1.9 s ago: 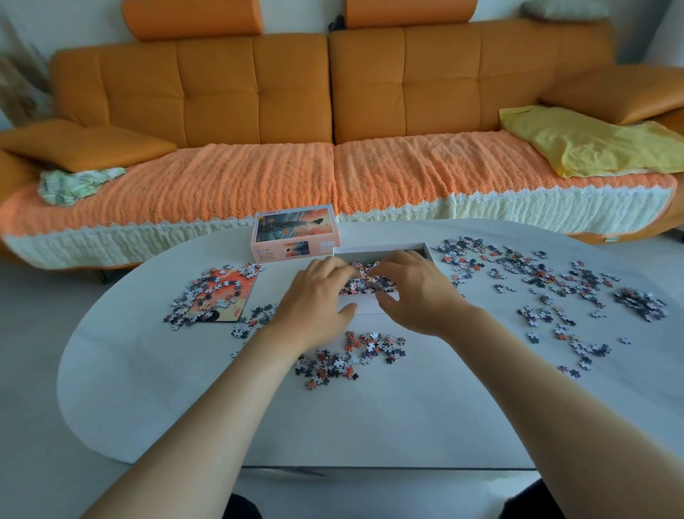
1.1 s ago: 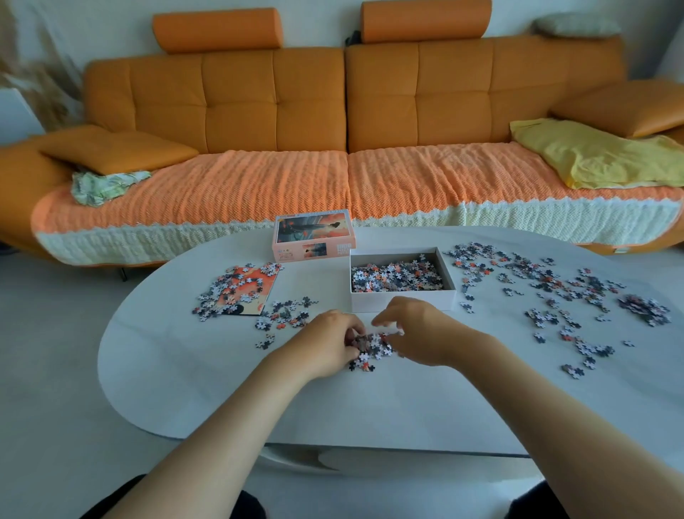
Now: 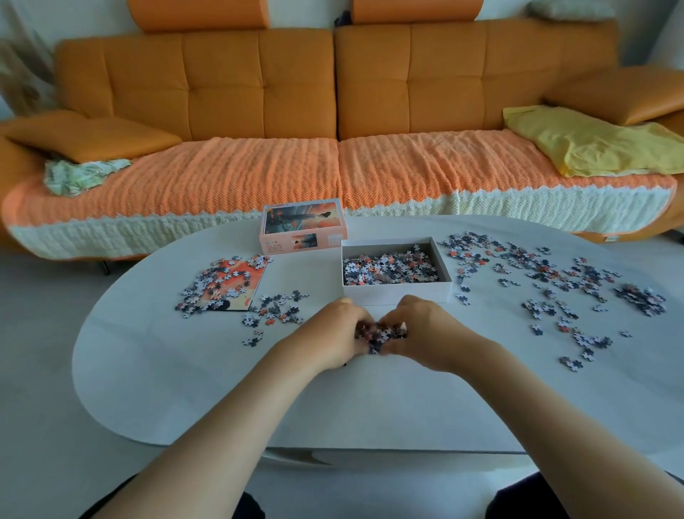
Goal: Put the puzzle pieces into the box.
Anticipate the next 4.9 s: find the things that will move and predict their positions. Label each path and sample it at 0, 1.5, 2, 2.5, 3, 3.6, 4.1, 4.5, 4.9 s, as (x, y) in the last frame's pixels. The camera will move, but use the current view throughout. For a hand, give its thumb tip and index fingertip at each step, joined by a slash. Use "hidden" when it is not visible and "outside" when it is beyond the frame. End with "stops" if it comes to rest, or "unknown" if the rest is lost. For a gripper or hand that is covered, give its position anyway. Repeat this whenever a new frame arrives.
small pile of puzzle pieces: (379, 335) (385, 334) (367, 344) (381, 339) (388, 341) (381, 337) (383, 320) (390, 264) (385, 266)
left hand: (373, 344)/(376, 330) (374, 290)/(373, 281) (351, 351)/(348, 329) (379, 328)/(372, 305) (378, 353)/(382, 323) (384, 348)/(385, 335) (377, 328)/(383, 321) (380, 269)/(382, 262) (374, 266)/(376, 265)
right hand: (378, 349)/(380, 334) (403, 285)/(380, 288) (387, 327)/(357, 322) (399, 328)/(382, 311) (406, 353)/(401, 334) (382, 351)/(383, 334) (389, 325)/(388, 328) (401, 263)/(397, 263) (394, 277)/(385, 284)

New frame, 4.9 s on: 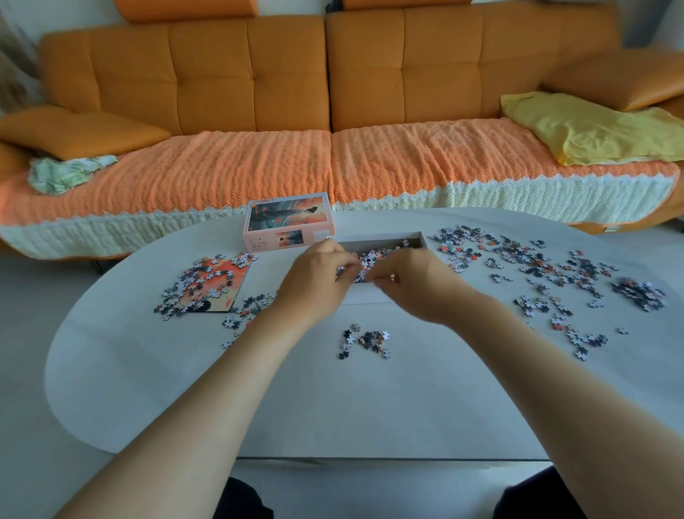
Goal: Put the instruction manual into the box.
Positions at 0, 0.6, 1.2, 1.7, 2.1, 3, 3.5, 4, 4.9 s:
orange illustrated instruction manual: (217, 286) (217, 286) (217, 286) (217, 286) (217, 286) (217, 286) (225, 309) (243, 307) (263, 261)
small cluster of puzzle pieces: (249, 314) (276, 313) (280, 330) (286, 335) stops
left hand: (357, 264)/(360, 263) (301, 329)/(285, 289) (283, 339)/(274, 296) (257, 326)/(241, 291) (206, 297)/(206, 269) (215, 300)/(215, 276) (218, 291)/(218, 269) (235, 306)/(237, 276) (227, 286)/(231, 270)
right hand: (378, 276)/(369, 282) (309, 349)/(301, 314) (285, 328)/(282, 288) (278, 315)/(273, 299) (243, 297)/(236, 277) (257, 298)/(253, 297) (244, 310)/(252, 297) (238, 323)/(271, 285) (291, 246)/(266, 244)

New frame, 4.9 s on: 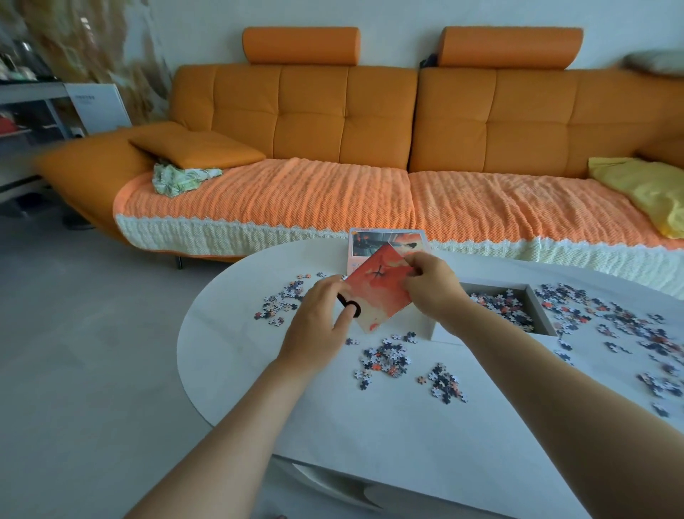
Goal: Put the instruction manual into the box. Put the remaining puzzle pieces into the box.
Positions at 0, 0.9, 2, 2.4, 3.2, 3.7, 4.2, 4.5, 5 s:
orange illustrated instruction manual: (378, 287) (501, 273) (487, 309) stops
large pile of puzzle pieces: (286, 301) (286, 301) (286, 301) (304, 307) (323, 303) (359, 347) (432, 387) (477, 390) (487, 396)
small cluster of puzzle pieces: (385, 358) (385, 358) (385, 358) (385, 358) (385, 358) (364, 366) hidden hidden hidden
left hand: (349, 305)/(352, 291) (464, 281)/(459, 257) (409, 284)/(412, 269) (311, 302)/(280, 281) (323, 292)/(323, 270) (381, 359)/(358, 305) (461, 423)/(436, 347) (505, 413)/(481, 352) (503, 384)/(489, 336)
right hand: (414, 278)/(392, 272) (530, 279)/(523, 266) (457, 299)/(438, 289) (346, 305)/(355, 279) (330, 294)/(326, 274) (364, 332)/(355, 311) (446, 377)/(429, 366) (492, 380)/(470, 365) (518, 364)/(498, 359)

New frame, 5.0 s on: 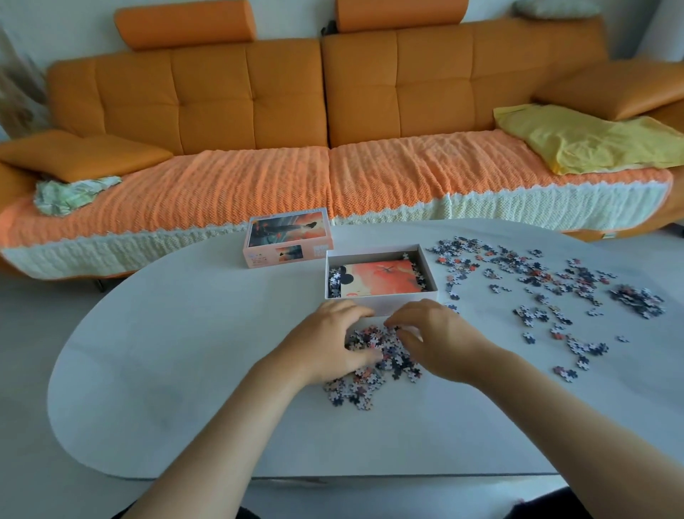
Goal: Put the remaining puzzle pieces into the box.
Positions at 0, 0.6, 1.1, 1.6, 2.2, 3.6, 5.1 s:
large pile of puzzle pieces: (372, 364) (372, 350) (373, 363) (373, 363) (376, 355) (371, 366) (367, 356)
left hand: (384, 350)/(374, 304) (374, 348)/(377, 331) (373, 317)/(378, 308) (368, 276)/(371, 264) (380, 356)/(383, 327) (369, 272)/(371, 260) (365, 375)/(365, 329)
right hand: (399, 327)/(386, 325) (374, 344)/(375, 324) (382, 324)/(381, 322) (387, 275)/(384, 271) (376, 374)/(378, 336) (379, 267)/(367, 259) (388, 360)/(368, 327)

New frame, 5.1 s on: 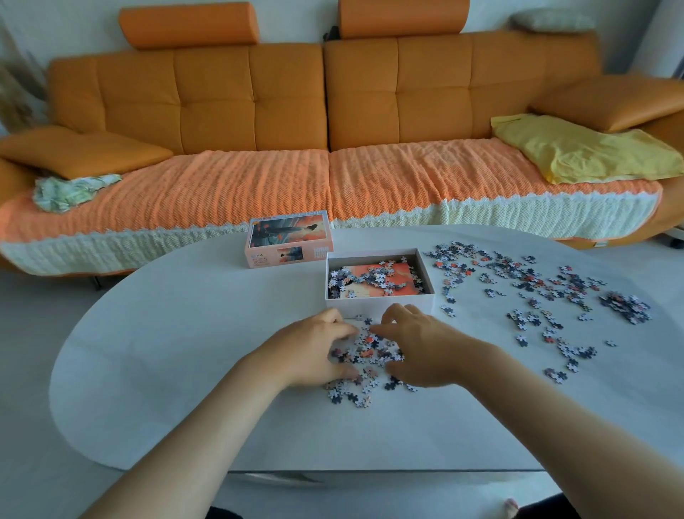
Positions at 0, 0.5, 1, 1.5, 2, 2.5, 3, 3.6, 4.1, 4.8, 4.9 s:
large pile of puzzle pieces: (366, 355) (367, 356) (361, 346) (363, 317) (371, 282) (363, 354) (366, 359) (372, 360) (375, 354) (366, 309) (368, 286)
left hand: (364, 374)/(364, 329) (356, 375)/(362, 332) (356, 356)/(364, 332) (364, 326)/(364, 313) (366, 283)/(367, 269) (350, 368)/(345, 339) (351, 358)/(350, 320) (335, 357)/(352, 347) (375, 386)/(372, 336) (365, 319)/(364, 315) (366, 297)/(366, 293)
right hand: (386, 359)/(367, 327) (392, 367)/(378, 333) (364, 359)/(362, 339) (375, 320)/(368, 316) (384, 283)/(361, 271) (375, 332)/(349, 320) (390, 333)/(370, 323) (409, 372)/(393, 341) (374, 384)/(381, 331) (374, 315)/(369, 313) (376, 292)/(372, 291)

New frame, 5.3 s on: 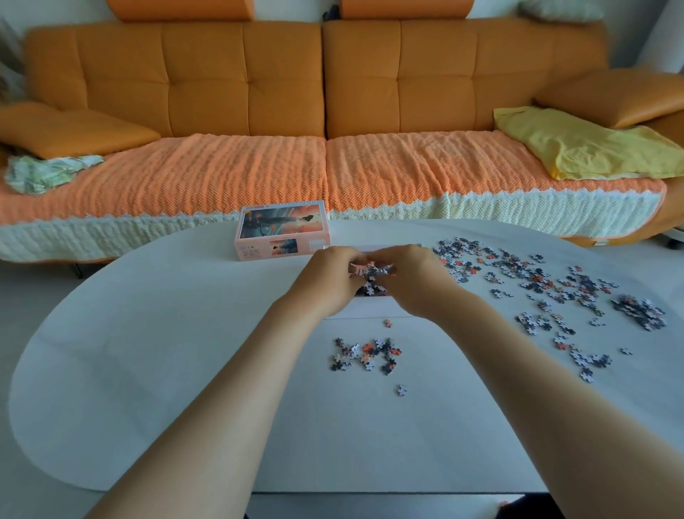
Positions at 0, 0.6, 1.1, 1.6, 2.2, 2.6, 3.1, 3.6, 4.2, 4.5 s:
large pile of puzzle pieces: (371, 272) (374, 355) (375, 356) (378, 352) (375, 353) (371, 357) (369, 338) (371, 272) (366, 282) (366, 282)
left hand: (364, 274)/(370, 263) (363, 361)/(357, 323) (360, 367)/(358, 333) (369, 367)/(371, 349) (375, 364)/(377, 339) (365, 362)/(370, 349) (364, 350)/(365, 338) (366, 276)/(366, 261) (369, 354)/(371, 336) (360, 353)/(366, 352)
right hand: (381, 272)/(361, 258) (393, 343)/(374, 327) (391, 379)/(387, 338) (381, 369)/(390, 349) (372, 366)/(375, 346) (374, 369)/(372, 353) (372, 351)/(372, 343) (377, 278)/(366, 266) (386, 364)/(383, 355) (395, 359)/(396, 358)

